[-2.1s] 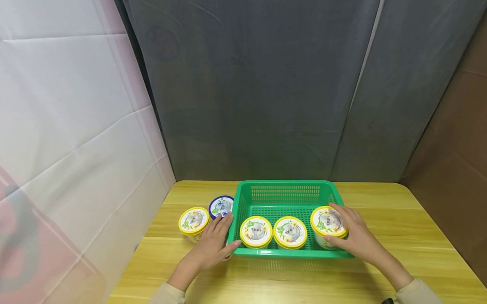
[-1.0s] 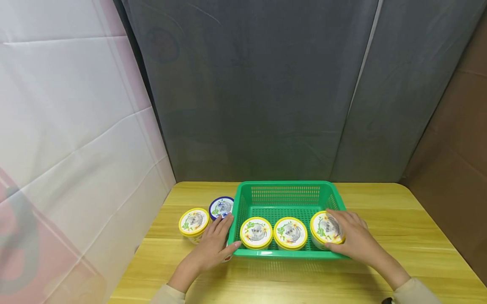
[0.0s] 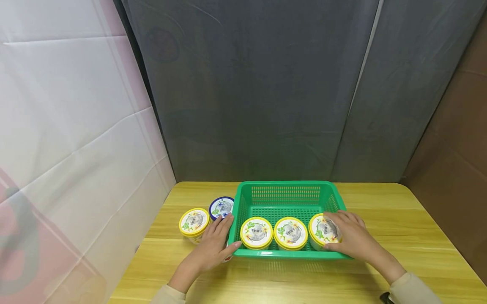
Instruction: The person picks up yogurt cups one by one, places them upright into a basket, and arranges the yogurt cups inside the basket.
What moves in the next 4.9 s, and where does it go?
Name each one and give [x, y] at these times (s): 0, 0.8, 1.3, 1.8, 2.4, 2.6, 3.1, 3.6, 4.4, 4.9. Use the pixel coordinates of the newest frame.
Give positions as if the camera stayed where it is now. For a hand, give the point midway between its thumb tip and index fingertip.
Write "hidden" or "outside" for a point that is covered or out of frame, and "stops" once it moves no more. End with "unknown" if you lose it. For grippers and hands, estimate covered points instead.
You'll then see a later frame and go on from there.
right hand: [313, 229] [311, 231] [310, 231] [315, 223] [317, 223] [318, 225] stops

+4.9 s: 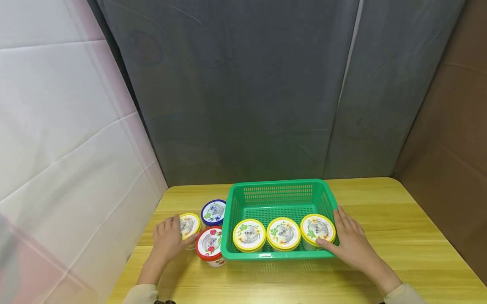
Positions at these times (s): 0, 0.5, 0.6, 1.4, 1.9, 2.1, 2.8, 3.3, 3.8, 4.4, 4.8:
yellow-lidded yogurt cup: [186, 227] [186, 226] [185, 224] [187, 206] [201, 196] [212, 194] [236, 191] [248, 191] [253, 195] [255, 201] [256, 203]
left hand: [178, 224] [177, 221] [176, 220] [177, 203] [192, 193] [202, 190] [227, 187] [238, 188] [244, 192] [247, 200] [249, 202]

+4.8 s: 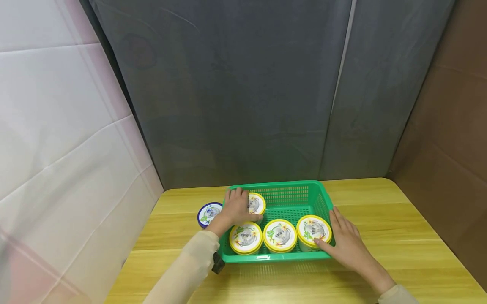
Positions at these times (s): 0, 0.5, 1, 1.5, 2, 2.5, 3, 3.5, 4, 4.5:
left hand: [245, 204] [244, 204] [241, 204] [241, 204] [240, 204] [241, 205] [239, 202] [221, 193] [203, 202] [197, 222]

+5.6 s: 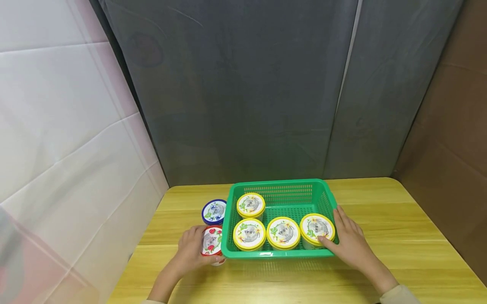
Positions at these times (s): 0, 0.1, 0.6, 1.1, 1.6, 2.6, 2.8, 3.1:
red-lidded yogurt cup: [212, 243] [212, 243] [205, 241] [199, 231] [205, 214] [242, 191] [252, 188] hidden
left hand: [205, 241] [205, 241] [197, 239] [191, 227] [196, 211] [232, 188] [242, 186] unknown

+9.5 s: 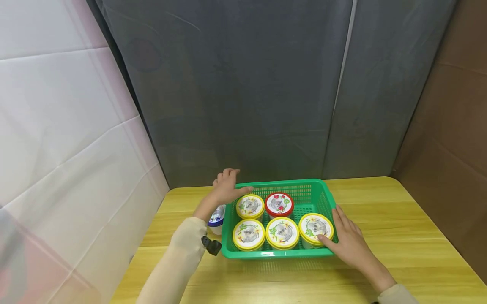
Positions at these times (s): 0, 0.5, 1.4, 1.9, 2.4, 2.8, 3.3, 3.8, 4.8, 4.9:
blue-lidded yogurt cup: [217, 217] [217, 217] [217, 217] [215, 213] [213, 212] [210, 207] [209, 198] [214, 189] [244, 179] [248, 179]
left hand: [235, 179] [211, 187] [206, 209] [206, 211] [203, 210] [199, 205] [197, 195] [202, 187] [233, 177] [237, 176]

